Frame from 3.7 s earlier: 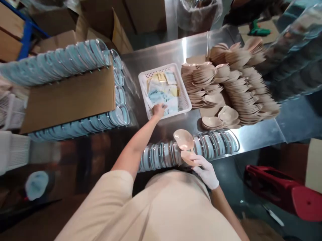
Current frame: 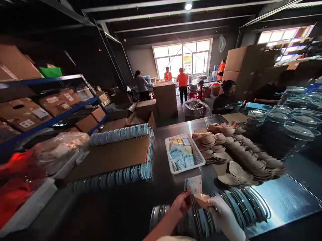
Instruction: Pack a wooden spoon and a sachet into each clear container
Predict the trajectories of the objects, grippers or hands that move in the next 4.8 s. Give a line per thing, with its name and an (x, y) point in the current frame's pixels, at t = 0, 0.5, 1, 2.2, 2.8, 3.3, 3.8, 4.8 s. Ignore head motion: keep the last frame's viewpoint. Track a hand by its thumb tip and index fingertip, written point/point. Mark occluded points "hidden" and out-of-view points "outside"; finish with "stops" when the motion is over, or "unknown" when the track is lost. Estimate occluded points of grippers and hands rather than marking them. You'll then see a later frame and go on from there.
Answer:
wooden spoon: (203, 200) (171, 218) (165, 209) hidden hidden hidden hidden hidden
white sachet: (193, 185) (171, 204) hidden hidden hidden hidden hidden hidden
wooden spoon: (229, 179) (229, 179) (229, 179) (229, 179) (229, 179) (229, 179) (226, 179) (195, 220)
left hand: (191, 189)/(187, 194) (173, 208)/(175, 206) (161, 203)/(165, 197) (164, 220)/(166, 222) (155, 238)/(166, 211) (157, 240)/(166, 218) (187, 164)/(185, 161) (185, 201)/(185, 197)
right hand: (208, 204)/(205, 204) (171, 222)/(173, 216) (168, 202)/(173, 194) (165, 223)/(167, 217) (167, 234)/(163, 227) outside/(167, 237) (216, 169)/(219, 175) (204, 226)/(202, 224)

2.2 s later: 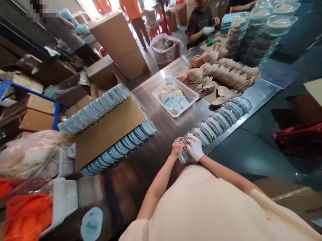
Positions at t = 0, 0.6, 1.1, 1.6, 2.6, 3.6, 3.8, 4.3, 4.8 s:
wooden spoon: (219, 101) (219, 101) (219, 101) (221, 100) (207, 133) (201, 159) (186, 150) hidden hidden
white sachet: hidden hidden hidden hidden (199, 124) (189, 152) hidden hidden hidden
left hand: (186, 144)/(187, 145) (184, 156)/(184, 140) (186, 155)/(185, 144) (187, 103)/(184, 102) (196, 127)/(195, 125) (181, 157)/(179, 142) (177, 159)/(179, 143) (177, 158)/(176, 141) (178, 158)/(179, 144)
right hand: (187, 145)/(187, 142) (190, 150)/(186, 149) (196, 150)/(192, 150) (213, 96)/(216, 99) (219, 129)/(217, 129) (195, 154)/(194, 145) (186, 152)/(184, 146) (179, 153)/(178, 150) (208, 153)/(204, 153)

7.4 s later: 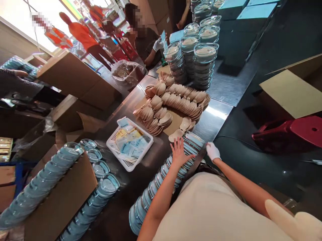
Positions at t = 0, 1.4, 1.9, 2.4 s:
left hand: (194, 152)/(182, 137) (192, 153)/(179, 141) (188, 161)/(180, 147) (188, 162)/(178, 148)
right hand: (201, 143)/(199, 144) (190, 149)/(191, 152) (199, 155)/(197, 154) (189, 160)/(192, 162)

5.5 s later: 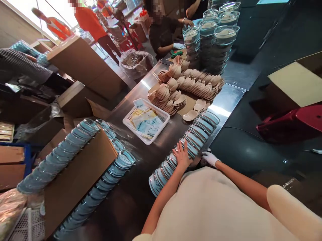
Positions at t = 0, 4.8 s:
left hand: (191, 160)/(185, 141) (172, 182)/(161, 164)
right hand: (201, 155)/(200, 155) (169, 167)/(171, 164)

